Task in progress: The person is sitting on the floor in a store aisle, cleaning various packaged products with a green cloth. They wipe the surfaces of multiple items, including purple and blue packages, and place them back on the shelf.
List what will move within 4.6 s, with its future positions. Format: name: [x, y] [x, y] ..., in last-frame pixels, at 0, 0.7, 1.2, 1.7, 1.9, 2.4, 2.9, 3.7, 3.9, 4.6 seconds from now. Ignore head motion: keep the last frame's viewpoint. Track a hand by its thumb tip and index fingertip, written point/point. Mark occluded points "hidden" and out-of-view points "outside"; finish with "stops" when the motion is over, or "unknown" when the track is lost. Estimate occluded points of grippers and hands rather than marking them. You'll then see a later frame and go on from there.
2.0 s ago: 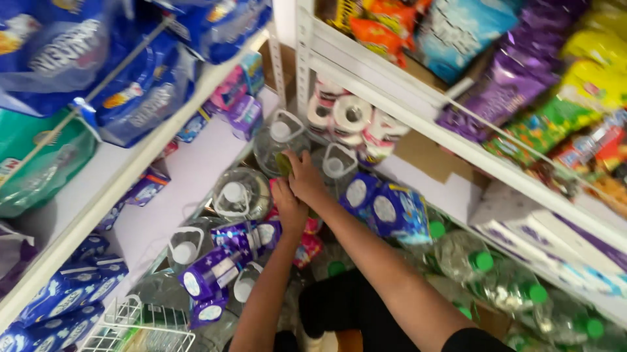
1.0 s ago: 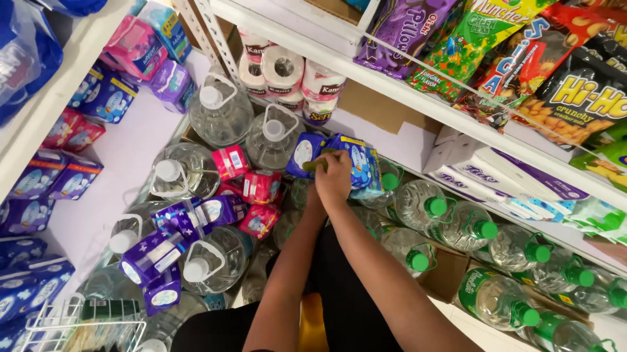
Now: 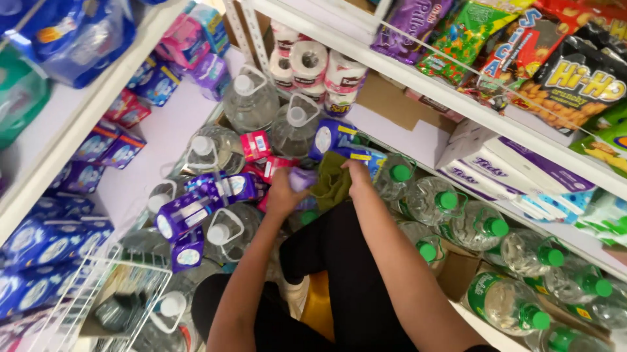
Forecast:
green cloth: [331, 179] [233, 199] [250, 206] [281, 167] [288, 182] [267, 177] [247, 191] [285, 222] [280, 203] [271, 149]
light purple pad pack: [302, 182] [254, 205] [248, 192] [260, 183] [265, 176] [275, 198] [290, 211] [245, 176] [255, 173] [222, 104]
left hand: [311, 189]/[292, 166] [271, 212]/[229, 195] [246, 203]/[224, 196] [241, 195]/[239, 196] [256, 191]/[243, 193] [266, 208]/[235, 179] [276, 206]/[279, 194] [256, 187]/[211, 182] [271, 191]/[234, 175] [217, 131]/[196, 98]
right hand: [338, 165]/[345, 164] [244, 217]/[240, 202] [256, 234]/[254, 213] [273, 193]/[289, 175] [254, 201]/[280, 181] [259, 199]/[267, 167] [263, 198]/[261, 185] [248, 180]/[266, 189] [264, 159]/[272, 161] [277, 155]/[270, 138]

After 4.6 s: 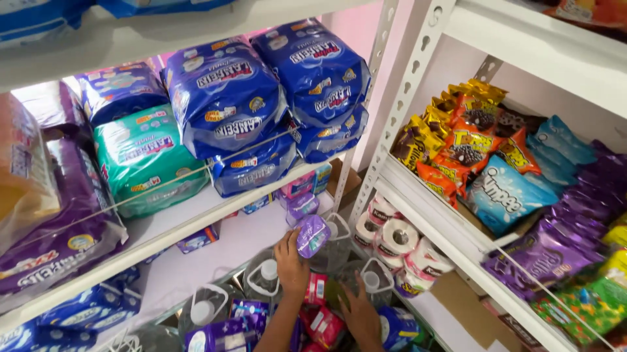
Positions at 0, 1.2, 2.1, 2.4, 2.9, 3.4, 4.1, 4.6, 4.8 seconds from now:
green cloth: [336, 293] [340, 287] outside outside outside outside outside outside outside
light purple pad pack: [312, 236] [307, 191] [312, 183] stops
left hand: [300, 261]/[300, 229] [311, 219]/[288, 204] outside/[395, 349] outside/[421, 335] outside/[431, 329] outside outside outside outside
right hand: [340, 303]/[339, 282] [343, 291]/[347, 279] outside outside outside outside outside outside outside

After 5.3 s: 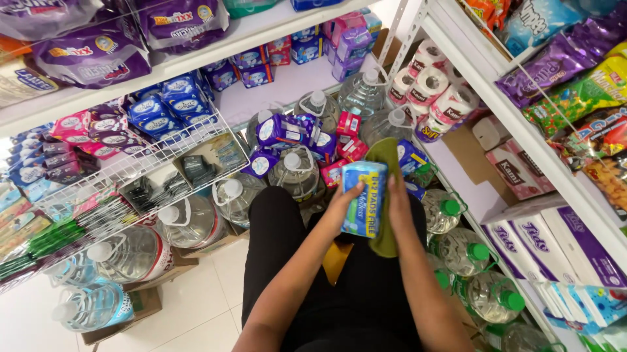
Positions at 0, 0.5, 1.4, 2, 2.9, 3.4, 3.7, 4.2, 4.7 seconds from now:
green cloth: [385, 191] [380, 179] [360, 206] [342, 221] [385, 208] [377, 200] [388, 185] [391, 179] [407, 148]
light blue Modess pad pack: [363, 199] [358, 204] [344, 179] [334, 168] [359, 173] [362, 181] [370, 168] [379, 145] [387, 167]
left hand: [363, 184]/[353, 170] [360, 188]/[351, 174] [320, 164]/[337, 167] [340, 159]/[303, 154] [349, 177]/[323, 146] [350, 180]/[333, 154] [357, 176]/[345, 138] [367, 170]/[348, 130] [378, 194]/[397, 195]
right hand: [392, 177]/[394, 165] [387, 162]/[386, 154] [370, 171]/[366, 156] [369, 182]/[346, 180] [382, 175]/[394, 168] [385, 178]/[406, 170] [392, 171]/[413, 156] [406, 159]/[416, 145] [408, 151]/[418, 141]

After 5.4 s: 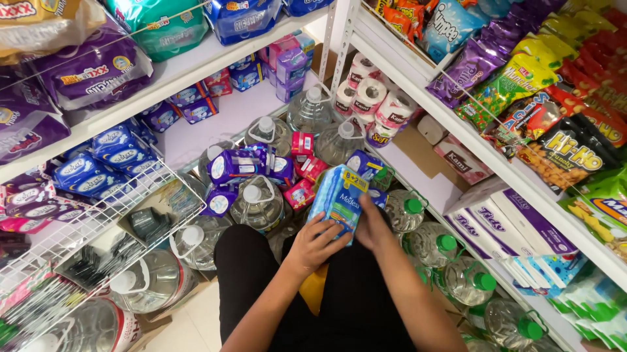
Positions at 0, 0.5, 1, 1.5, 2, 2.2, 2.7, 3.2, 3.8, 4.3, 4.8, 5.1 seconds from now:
green cloth: [353, 175] [350, 182] [357, 190] [347, 148] [355, 146] [357, 143] hidden hidden hidden hidden hidden [319, 144]
light purple pad pack: [291, 64] [291, 64] [291, 64] [291, 64] [291, 64] [291, 64] hidden hidden [285, 78] [285, 77] [288, 68] [288, 68]
light blue Modess pad pack: [338, 202] [333, 207] [314, 132] [308, 59] [301, 53] [298, 51] [300, 53] [301, 57] [307, 70] stops
left hand: [342, 239]/[353, 233] [328, 201]/[310, 170] [318, 139]/[300, 113] [301, 70]/[295, 50] [299, 59]/[286, 49] [299, 57]/[284, 47] [304, 62]/[290, 52] [302, 71]/[289, 60] [290, 102]/[288, 83] [290, 102]/[290, 80] [294, 93]/[297, 74] [314, 138]/[313, 126]
right hand: [363, 196]/[349, 188] [339, 203]/[352, 177] [352, 152]/[354, 155] [337, 124]/[351, 112] [331, 124]/[342, 121] [332, 126]/[338, 120] [307, 49]/[293, 26] [301, 65]/[292, 42] [311, 79]/[307, 63] [315, 86]/[309, 67] [309, 84]/[303, 77] [322, 146]/[316, 132]

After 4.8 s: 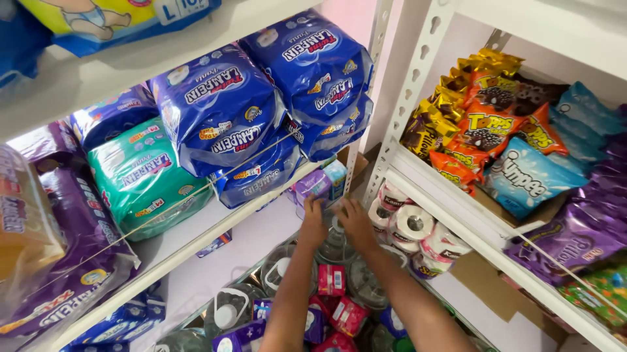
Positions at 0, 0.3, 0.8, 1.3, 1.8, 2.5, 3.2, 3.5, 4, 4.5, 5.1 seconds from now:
green cloth: hidden [359, 296] outside [416, 347] outside [421, 349] outside outside outside outside outside
dark blue pad pack with yellow stripe: outside outside outside outside [408, 348] outside outside outside outside outside outside
left hand: [322, 223]/[324, 201] [351, 286]/[349, 271] outside outside outside outside outside outside outside outside outside
right hand: [339, 213]/[332, 207] [362, 296]/[353, 281] [478, 337]/[472, 341] [414, 331]/[442, 318] [411, 341]/[421, 337] [415, 336]/[417, 317] outside outside outside outside outside

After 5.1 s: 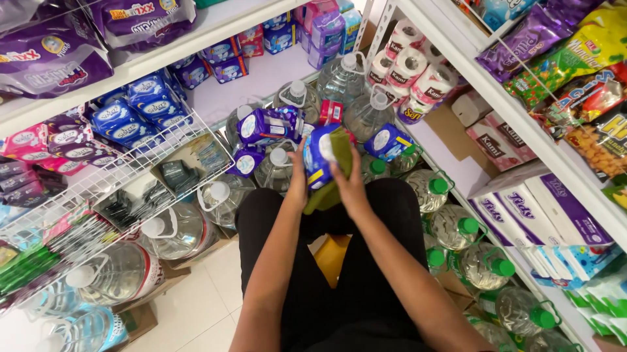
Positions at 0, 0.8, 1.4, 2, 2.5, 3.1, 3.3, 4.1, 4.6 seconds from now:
green cloth: [336, 171] [337, 155] [320, 151] [347, 167] [343, 163] [340, 167] [335, 155] [333, 214] [340, 201]
dark blue pad pack with yellow stripe: [320, 156] [321, 175] [315, 164] [323, 165] [309, 164] [340, 177] [338, 174] [325, 168] [326, 164]
left hand: [285, 150]/[306, 138] [337, 169]/[308, 150] [329, 174]/[305, 152] [312, 155]/[299, 160] [289, 157]/[302, 158] [344, 168]/[319, 155] [347, 192]/[334, 163] [311, 164]/[305, 161] [312, 152]/[295, 160]
right hand: [329, 164]/[349, 145] [335, 160]/[336, 135] [325, 168]/[323, 145] [352, 147]/[361, 143] [332, 169]/[352, 168] [325, 163]/[334, 142] [335, 152]/[338, 145] [351, 161]/[336, 167] [334, 164]/[341, 163]

